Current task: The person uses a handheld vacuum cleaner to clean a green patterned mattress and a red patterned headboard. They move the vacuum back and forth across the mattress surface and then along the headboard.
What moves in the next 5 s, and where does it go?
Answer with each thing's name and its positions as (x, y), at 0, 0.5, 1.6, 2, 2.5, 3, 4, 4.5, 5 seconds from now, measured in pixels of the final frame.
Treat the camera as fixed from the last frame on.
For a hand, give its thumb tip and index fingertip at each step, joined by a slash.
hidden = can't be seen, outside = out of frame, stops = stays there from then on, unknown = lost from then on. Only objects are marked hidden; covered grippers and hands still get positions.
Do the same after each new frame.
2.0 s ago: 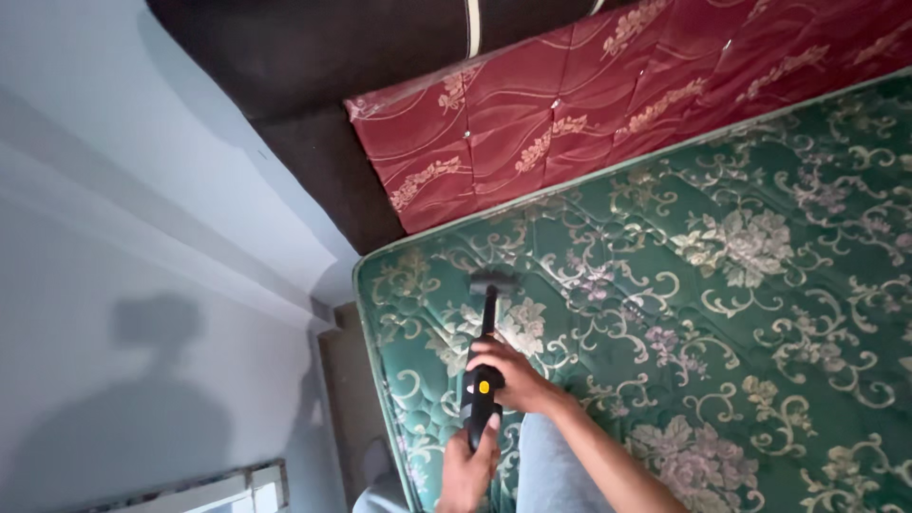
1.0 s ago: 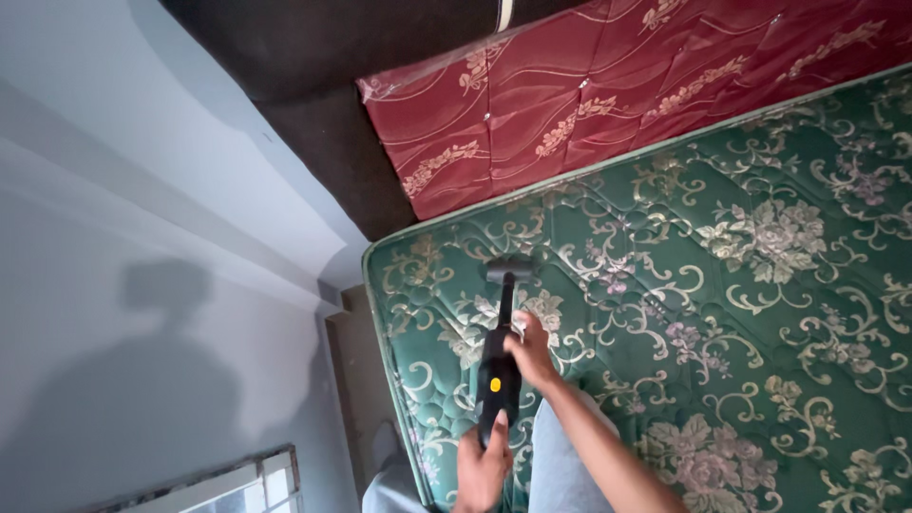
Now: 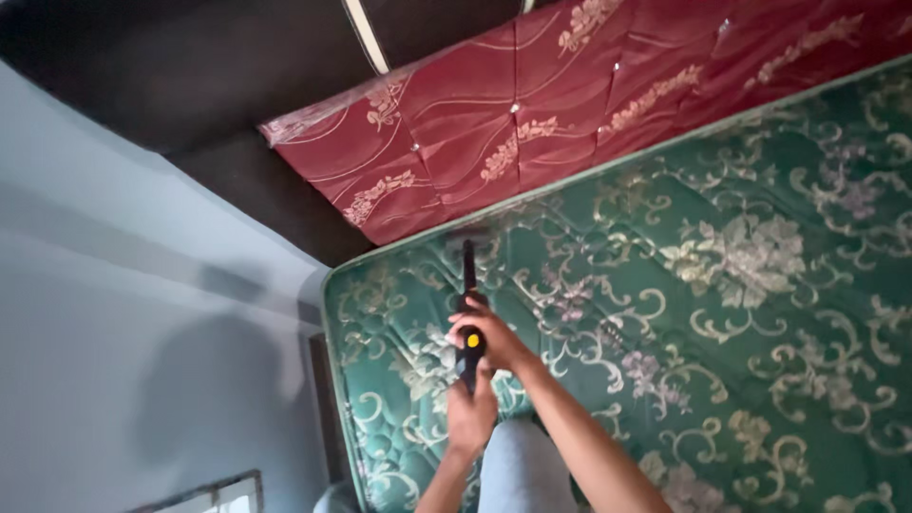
black handheld vacuum cleaner: (472, 322) (472, 335) (473, 367) (484, 341) (486, 310) (502, 396) (513, 293) (516, 341) (535, 316)
left hand: (485, 364)/(495, 390) (460, 372)/(478, 396) (481, 413)/(488, 448) (500, 393)/(507, 427) (495, 347)/(505, 382) (515, 439)/(522, 473) (517, 322)/(526, 351) (518, 376)/(525, 409) (555, 358)/(554, 387)
right hand: (467, 351)/(460, 336) (463, 357)/(456, 351) (460, 392)/(457, 387) (468, 361)/(465, 357) (467, 332)/(470, 328) (482, 417)/(482, 408) (499, 313)/(491, 312) (507, 357)/(503, 357) (519, 335)/(518, 326)

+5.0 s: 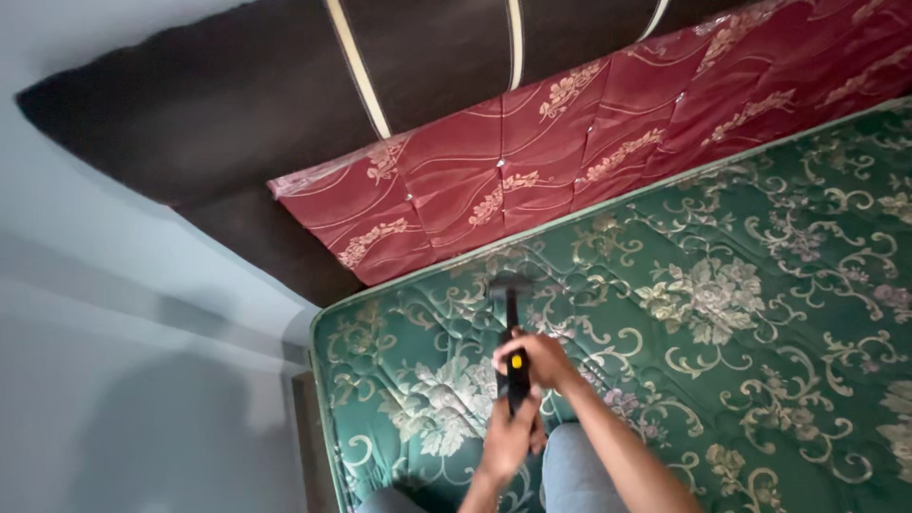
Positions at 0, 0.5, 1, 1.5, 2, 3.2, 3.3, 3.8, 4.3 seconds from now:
black handheld vacuum cleaner: (514, 349) (514, 283) (512, 388) (513, 353) (520, 316) (528, 298) (529, 299) (536, 344) (542, 428)
left hand: (536, 391)/(535, 419) (531, 309)/(532, 334) (518, 430)/(521, 465) (522, 394)/(527, 416) (535, 348)/(538, 375) (540, 331)/(544, 356) (540, 331)/(545, 354) (546, 377)/(543, 409) (544, 502)/(547, 482)
right hand: (500, 367)/(499, 358) (499, 299)/(499, 292) (497, 402)/(497, 393) (502, 371)/(500, 370) (503, 334)/(500, 329) (511, 319)/(510, 314) (512, 319)/(512, 315) (514, 359)/(515, 355) (518, 440)/(519, 436)

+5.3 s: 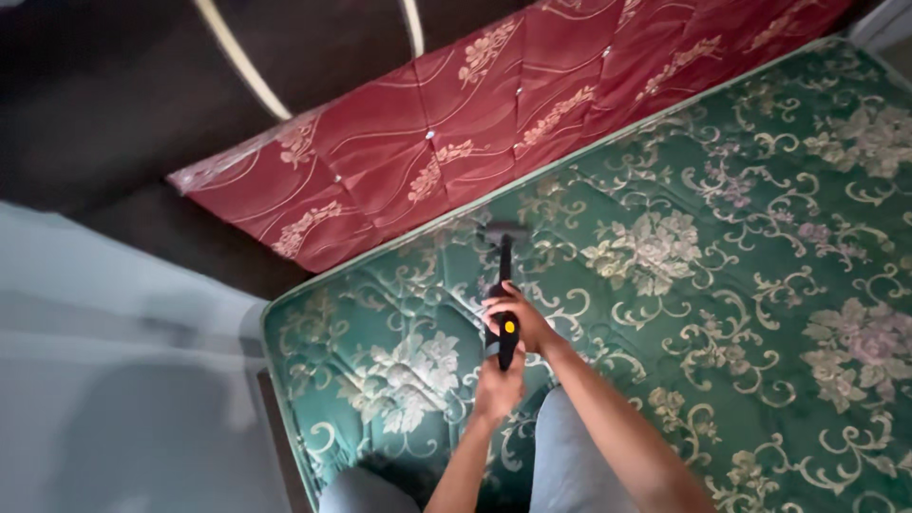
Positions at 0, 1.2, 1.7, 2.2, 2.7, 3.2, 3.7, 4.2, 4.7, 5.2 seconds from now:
black handheld vacuum cleaner: (506, 309) (471, 357) (457, 324) (487, 334) (492, 268) (511, 335) (529, 245) (525, 310) (528, 340) (537, 253)
left hand: (522, 347)/(521, 372) (493, 394)/(498, 424) (472, 360)/(476, 381) (504, 371)/(508, 407) (506, 297)/(513, 322) (520, 385)/(521, 392) (545, 273)/(548, 290) (540, 348)/(540, 372) (544, 386)/(542, 412) (552, 285)/(551, 309)
right hand: (495, 326)/(489, 318) (460, 375)/(459, 378) (444, 341)/(443, 343) (474, 351)/(475, 349) (478, 283)/(476, 281) (493, 348)/(493, 340) (513, 258)/(514, 252) (508, 322)/(511, 313) (510, 351)/(507, 342) (524, 267)/(523, 263)

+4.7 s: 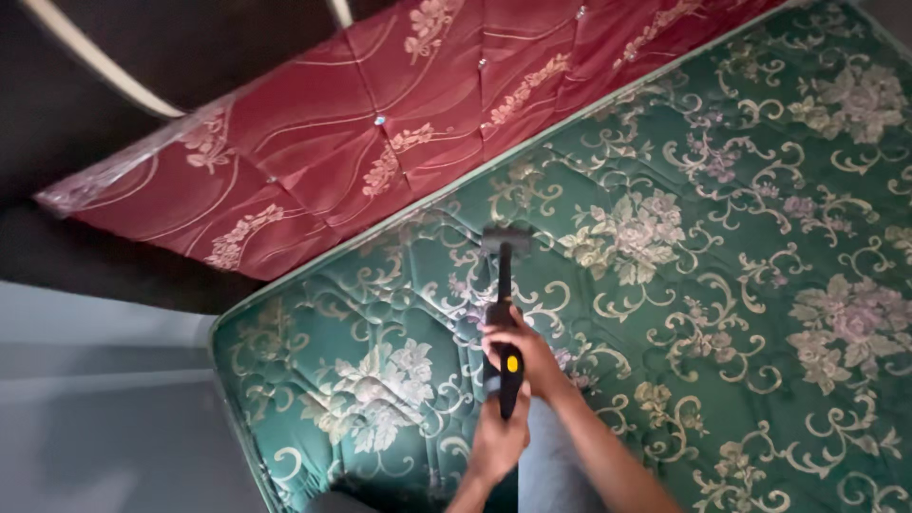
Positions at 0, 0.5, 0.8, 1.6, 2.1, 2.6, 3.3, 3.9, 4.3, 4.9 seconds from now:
black handheld vacuum cleaner: (509, 341) (517, 245) (514, 251) (485, 377) (497, 344) (498, 267) (500, 298) (490, 388) (502, 389) (508, 324)
left hand: (527, 390)/(525, 416) (534, 281)/(533, 307) (529, 287)/(528, 319) (494, 423)/(493, 454) (508, 387)/(509, 422) (511, 304)/(517, 329) (512, 333)/(514, 356) (498, 428)/(493, 444) (516, 434)/(514, 453) (523, 361)/(522, 392)
right hand: (490, 353)/(487, 343) (505, 259)/(503, 255) (495, 265)/(496, 259) (471, 396)/(468, 391) (480, 362)/(478, 355) (486, 283)/(484, 279) (484, 312)/(483, 307) (475, 406)/(470, 401) (477, 404)/(479, 394) (489, 336)/(490, 328)

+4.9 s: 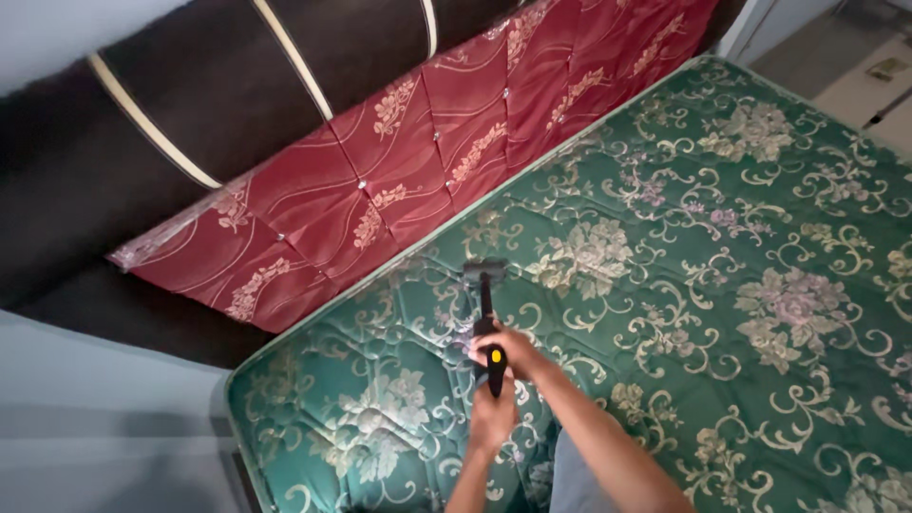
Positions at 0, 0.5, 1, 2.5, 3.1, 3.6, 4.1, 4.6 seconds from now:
black handheld vacuum cleaner: (492, 341) (485, 413) (495, 328) (507, 383) (511, 380) (517, 376) (505, 421) (526, 346)
left hand: (508, 371)/(511, 401) (499, 465)/(490, 462) (509, 363)/(511, 387) (515, 428)/(512, 456) (516, 418)/(514, 445) (526, 412)/(521, 441) (509, 465)/(500, 501) (534, 374)/(530, 406)
right hand: (477, 357)/(477, 350) (463, 427)/(464, 419) (479, 341)/(479, 335) (489, 398)/(491, 387) (495, 394)/(496, 389) (497, 385)/(499, 376) (485, 433)/(487, 420) (508, 358)/(512, 349)

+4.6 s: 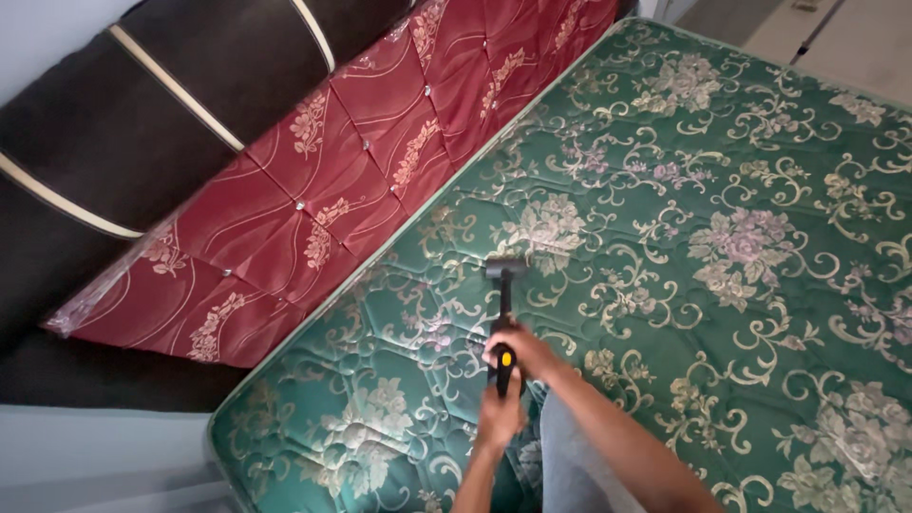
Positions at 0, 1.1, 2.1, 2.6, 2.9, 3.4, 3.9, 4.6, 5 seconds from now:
black handheld vacuum cleaner: (504, 343) (507, 387) (500, 429) (509, 394) (512, 346) (523, 409) (526, 369) (511, 378) (504, 394)
left hand: (516, 370)/(518, 403) (517, 421)/(522, 452) (518, 476)/(516, 494) (520, 429)/(518, 462) (523, 376)/(525, 403) (530, 452)/(531, 487) (534, 406)/(533, 437) (517, 418)/(518, 448) (505, 437)/(500, 470)
right hand: (489, 358)/(491, 349) (489, 405)/(491, 394) (483, 446)/(481, 440) (495, 407)/(492, 400) (500, 357)/(498, 347) (507, 422)/(503, 415) (509, 384)/(508, 377) (496, 392)/(496, 384) (486, 405)/(491, 400)

